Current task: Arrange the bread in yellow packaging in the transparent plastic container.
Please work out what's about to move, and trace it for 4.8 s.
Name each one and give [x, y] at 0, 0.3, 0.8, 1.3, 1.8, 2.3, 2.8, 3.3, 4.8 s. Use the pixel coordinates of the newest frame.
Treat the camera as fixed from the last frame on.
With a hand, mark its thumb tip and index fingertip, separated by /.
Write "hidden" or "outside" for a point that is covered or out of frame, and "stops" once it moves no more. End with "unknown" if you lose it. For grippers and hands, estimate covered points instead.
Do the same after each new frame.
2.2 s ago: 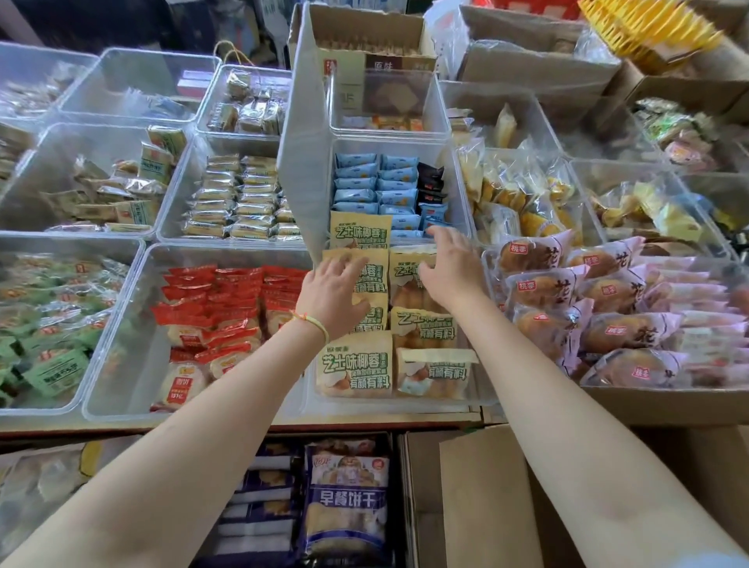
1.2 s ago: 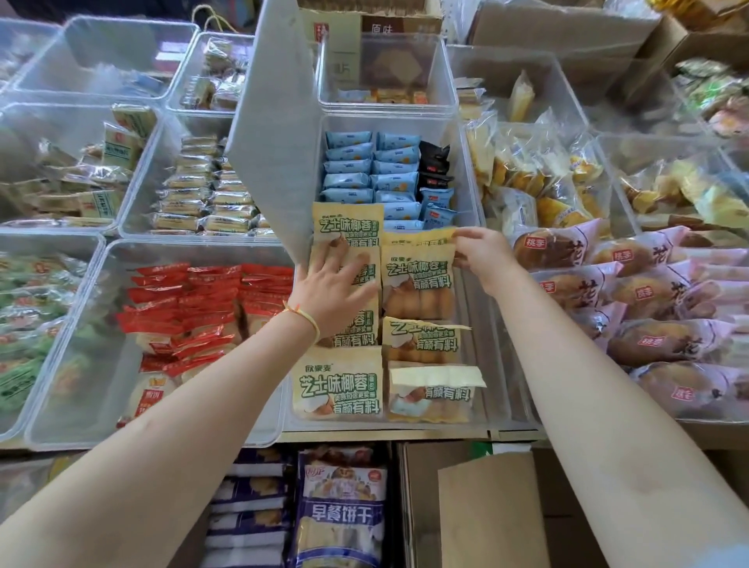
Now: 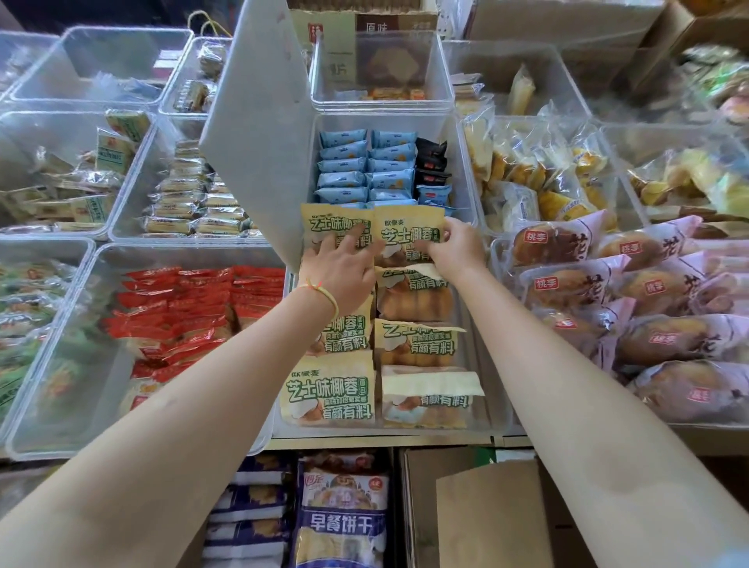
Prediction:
yellow bread packet: [337, 228] [341, 221] [357, 237] [358, 249] [358, 258] [356, 233] [359, 232] [352, 227] [356, 243]
yellow bread packet: [408, 233] [417, 245] [415, 228] [413, 230] [413, 236] [412, 231] [410, 229] [412, 231] [389, 239]
left hand: [371, 265]/[382, 239] [361, 250]/[368, 222] [351, 231]/[338, 232] [336, 248]/[346, 250] [344, 258]/[345, 257] [336, 229]/[345, 232] [346, 218]/[348, 227] [352, 207]/[340, 214] [360, 236]/[354, 241]
right hand: [412, 241]/[425, 231] [429, 244]/[434, 237] [424, 241]/[427, 239] [421, 238]/[425, 235] [423, 244]/[427, 240] [420, 241]/[425, 238] [422, 235]/[424, 237] [433, 229]/[433, 225] [395, 234]/[393, 242]

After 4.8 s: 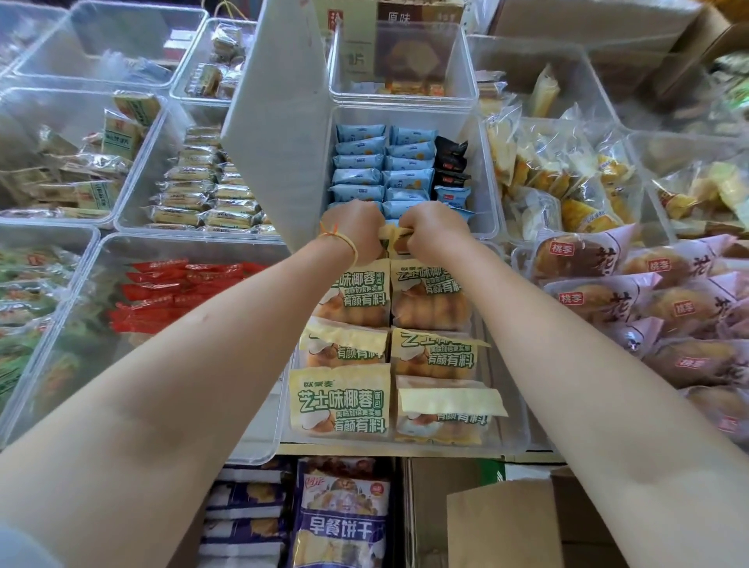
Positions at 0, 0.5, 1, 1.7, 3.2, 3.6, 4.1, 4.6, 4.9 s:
yellow bread packet: [372, 246] [375, 231] [350, 231] stops
yellow bread packet: [407, 242] [429, 227] [416, 230] [432, 258] stops
yellow bread packet: [356, 293] [356, 293] [356, 282] [352, 276] [345, 275] stops
yellow bread packet: [345, 344] [345, 344] [345, 344] [345, 344] [357, 348] [362, 368] [336, 349] [341, 331] [340, 326]
yellow bread packet: [435, 354] [435, 354] [435, 354] [435, 354] [435, 363] [444, 413] [321, 537] stops
left hand: [377, 238]/[371, 244] [367, 220]/[366, 222] [368, 297]/[361, 295] [397, 304]/[394, 308] [378, 320]/[378, 323] [361, 324]/[351, 353] [267, 365]/[280, 346] [309, 322]/[313, 321] [306, 307]/[294, 314]
right hand: [414, 238]/[412, 247] [449, 215]/[461, 218] [422, 261]/[432, 235] [448, 270]/[456, 262] [474, 273]/[431, 301] [478, 330]/[426, 361] [511, 338]/[481, 343] [375, 320]/[373, 324] [380, 300]/[390, 297]

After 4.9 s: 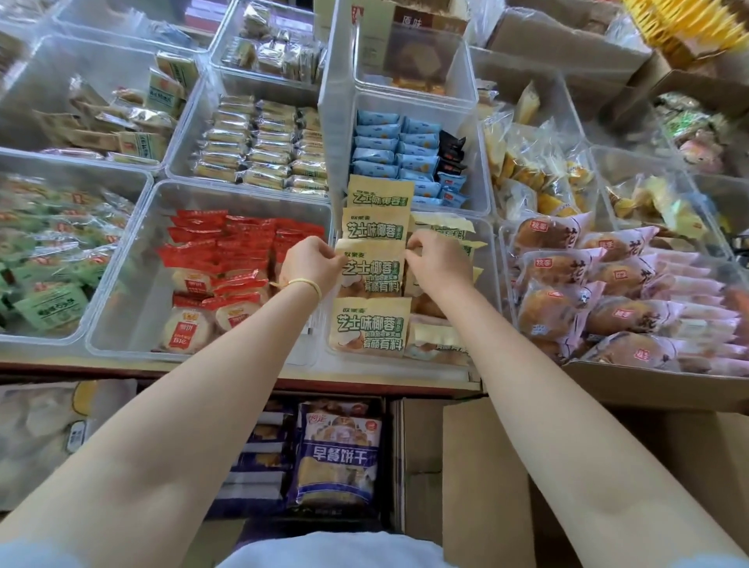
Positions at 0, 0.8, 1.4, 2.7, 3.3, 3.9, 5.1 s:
yellow bread packet: [379, 193] [379, 193] [379, 193] [379, 193] [379, 193] [379, 196] [393, 205]
yellow bread packet: [374, 225] [374, 225] [374, 225] [388, 247] [389, 248] [381, 250] [381, 250]
yellow bread packet: [460, 249] [460, 249] [460, 249] [432, 254] [428, 251] [438, 261] [438, 261]
yellow bread packet: [371, 268] [378, 271] [379, 273] [374, 284] stops
left hand: [344, 252]/[333, 258] [382, 277]/[395, 265] [383, 279]/[398, 257] [397, 243]/[394, 235] [401, 239]/[392, 235] [402, 228]/[415, 213] [388, 198]/[398, 181]
right hand: [406, 249]/[412, 249] [450, 276]/[426, 278] [439, 277]/[429, 288] [436, 248]/[427, 248] [426, 248]/[423, 248] [493, 245]/[484, 230] [454, 211]/[448, 205]

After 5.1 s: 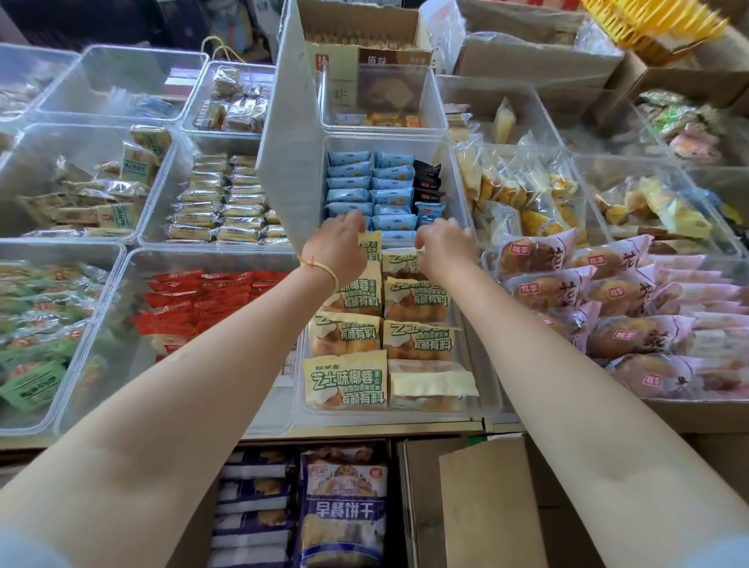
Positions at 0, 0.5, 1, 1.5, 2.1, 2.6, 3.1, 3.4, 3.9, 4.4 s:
yellow bread packet: [404, 262] [406, 253] [405, 254] [405, 255] [404, 252] [428, 259] [428, 259] [428, 259] [401, 252] [416, 257]
left hand: [352, 243]/[361, 225] [359, 242]/[363, 233] [351, 243]/[362, 218] [360, 246]/[363, 251] [362, 227]/[366, 226] [332, 252]/[337, 262] [335, 262]/[334, 271] [331, 263]/[330, 274] [358, 256]/[359, 232] [359, 272]/[361, 275]
right hand: [426, 247]/[420, 240] [426, 234]/[413, 237] [425, 234]/[418, 234] [427, 241]/[416, 247] [422, 230]/[415, 232] [376, 256]/[385, 275] [364, 261]/[370, 284] [369, 260]/[379, 278] [408, 254]/[396, 238] [410, 293]/[405, 284]

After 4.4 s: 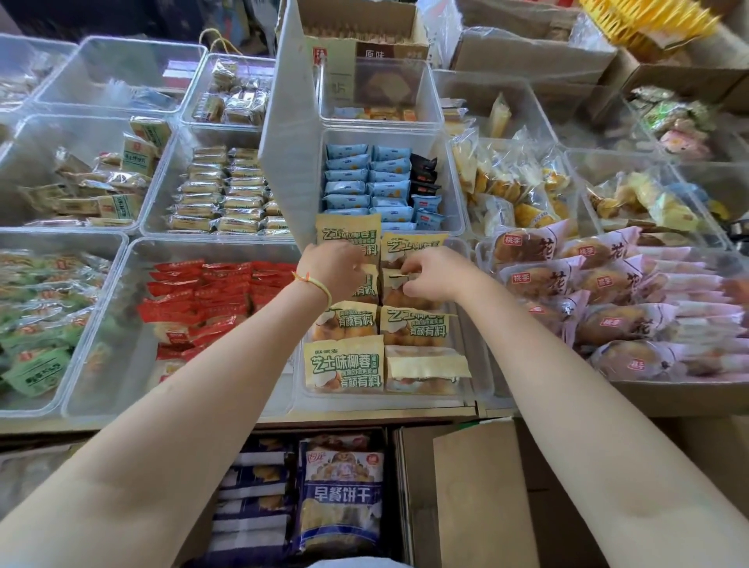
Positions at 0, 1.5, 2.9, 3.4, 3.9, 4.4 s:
yellow bread packet: [344, 365] [357, 365] [361, 377] [361, 377] [353, 368] [345, 367]
yellow bread packet: [425, 370] [408, 367] [424, 368] [422, 371] [414, 370] [400, 386]
left hand: [357, 260]/[360, 263] [356, 362]/[352, 339] [401, 342]/[416, 349] [403, 355]/[404, 343] [357, 353]/[355, 335] [317, 352]/[312, 346]
right hand: [407, 280]/[402, 272] [427, 353]/[407, 363] [445, 356]/[435, 345] [448, 367]/[440, 351] [427, 342]/[425, 323] [377, 333]/[375, 332]

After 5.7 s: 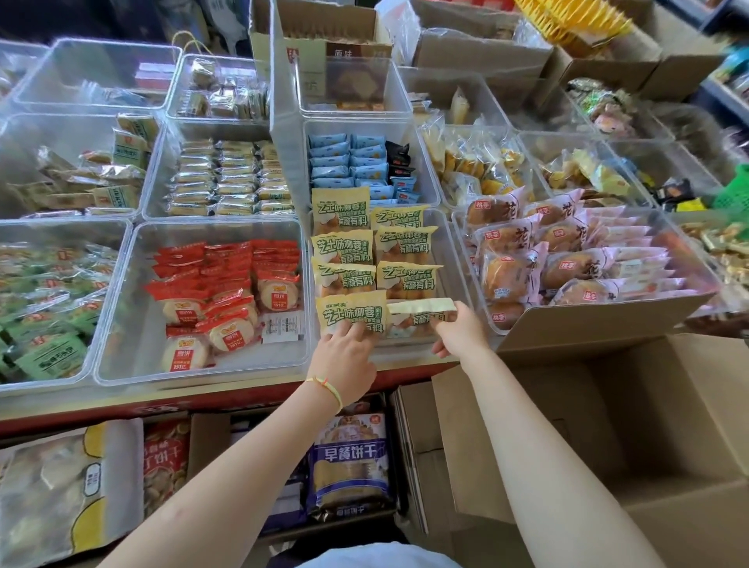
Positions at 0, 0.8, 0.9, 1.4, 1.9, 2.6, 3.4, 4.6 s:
yellow bread packet: [420, 317] [448, 332] [448, 332] [435, 321] [443, 311] [433, 315] [420, 317] [420, 317]
left hand: [368, 355]/[378, 331] [495, 381]/[487, 385] [517, 390]/[507, 393] [465, 364]/[450, 328] [434, 328]/[430, 287] [436, 325]/[425, 288] [422, 278]/[406, 255] [406, 365]/[387, 343]
right hand: [439, 320]/[440, 306] [563, 357]/[548, 361] [575, 365]/[561, 369] [504, 300]/[478, 305] [445, 276]/[421, 293] [438, 262]/[415, 281] [433, 225]/[403, 250] [463, 272]/[447, 284]

